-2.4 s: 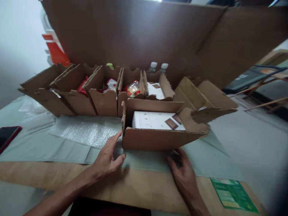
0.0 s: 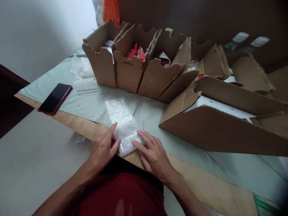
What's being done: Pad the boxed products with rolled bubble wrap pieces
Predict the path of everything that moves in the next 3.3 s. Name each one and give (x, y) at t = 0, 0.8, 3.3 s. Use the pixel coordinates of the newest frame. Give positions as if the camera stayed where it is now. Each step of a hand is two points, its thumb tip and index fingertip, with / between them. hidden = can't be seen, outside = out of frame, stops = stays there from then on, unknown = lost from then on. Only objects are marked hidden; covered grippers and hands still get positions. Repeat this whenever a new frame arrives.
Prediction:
bubble wrap strip: (124, 125) (128, 130) (132, 144)
left hand: (117, 138)/(116, 122) (116, 145)/(120, 138) (129, 144)/(130, 135)

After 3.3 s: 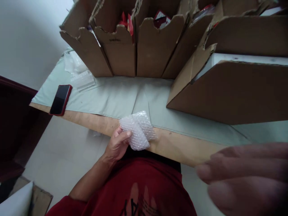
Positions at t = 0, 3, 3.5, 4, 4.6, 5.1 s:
bubble wrap strip: (137, 130) (139, 131) (139, 132) (141, 131) (143, 129) (151, 126)

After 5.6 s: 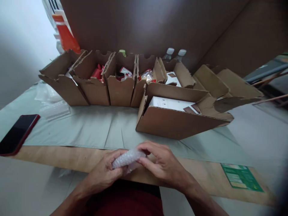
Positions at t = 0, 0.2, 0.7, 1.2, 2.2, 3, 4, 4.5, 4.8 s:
bubble wrap strip: (128, 160) (171, 150) (168, 99) (152, 109) (149, 104) (149, 104) hidden hidden hidden
cardboard bin with white product box: (178, 116) (178, 116) (182, 116) (174, 114) (175, 117) (145, 129) (219, 136) (225, 130) (238, 130)
left hand: (126, 168)/(133, 157) (130, 147)/(133, 125) (149, 117)/(151, 116) (150, 124)/(142, 101) (154, 127)/(144, 109) (116, 150)/(106, 131) (188, 195)/(186, 156) (204, 202)/(212, 169) (218, 199)/(227, 173)
right hand: (139, 157)/(136, 152) (192, 147)/(191, 138) (180, 88)/(176, 90) (155, 104)/(146, 108) (185, 132)/(191, 123) (158, 155)/(166, 143) unknown

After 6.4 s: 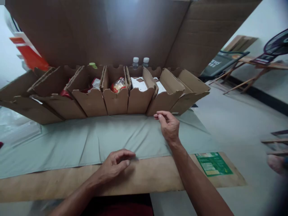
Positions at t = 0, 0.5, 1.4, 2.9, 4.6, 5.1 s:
cardboard bin with white product box: (140, 92) (140, 92) (149, 114) (128, 120) (158, 116) (159, 114)
left hand: (131, 162)/(135, 157) (128, 165)/(134, 160) (119, 151)/(122, 146) (108, 142)/(103, 109) (131, 135)/(127, 116) (131, 138)/(122, 117)
right hand: (158, 114)/(155, 113) (157, 110)/(157, 109) (162, 136)/(158, 134) (118, 118)/(110, 109) (170, 130)/(173, 125) (166, 133)/(168, 130)

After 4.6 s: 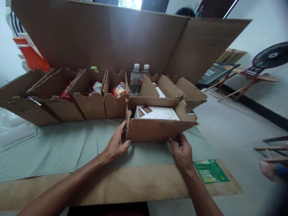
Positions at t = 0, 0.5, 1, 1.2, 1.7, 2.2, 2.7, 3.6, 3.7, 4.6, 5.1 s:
short bubble wrap piece: (19, 135) (19, 135) (19, 135) (19, 135) (16, 133) (87, 166) (107, 175) (112, 156) (112, 157) (110, 169) (105, 168)
left hand: (129, 140)/(127, 120) (130, 142)/(121, 121) (114, 178)/(118, 148) (65, 168)/(74, 152) (12, 136)/(13, 131) (51, 177)/(67, 167) (86, 167)/(88, 152) (96, 153)/(99, 150) (95, 153)/(98, 150) (87, 156)/(91, 148) (99, 134)/(112, 123)
right hand: (169, 135)/(171, 130) (164, 138)/(167, 136) unknown

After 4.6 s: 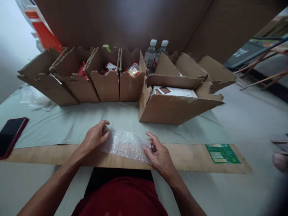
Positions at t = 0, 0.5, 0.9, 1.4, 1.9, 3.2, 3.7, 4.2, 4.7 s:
short bubble wrap piece: (127, 145) (124, 142) (123, 135) (122, 129) (124, 128) (35, 121) stops
long bubble wrap strip: (38, 100) (38, 100) (38, 100) (38, 100) (38, 100) (44, 95) (56, 111) (112, 145) (145, 128)
left hand: (106, 132)/(109, 126) (117, 114)/(128, 105) (112, 160)/(119, 141) (113, 142)/(116, 133) (116, 142)/(117, 131) (37, 96)/(34, 90) (32, 117)/(38, 119) (96, 143)/(101, 141) (116, 151)/(112, 153)
right hand: (146, 145)/(145, 133) (129, 162)/(126, 144) (127, 161)/(125, 150) (134, 154)/(131, 147) (133, 149)/(125, 144) (110, 141)/(108, 137) (105, 140)/(105, 126) (113, 130)/(115, 122) (156, 117)/(157, 114)

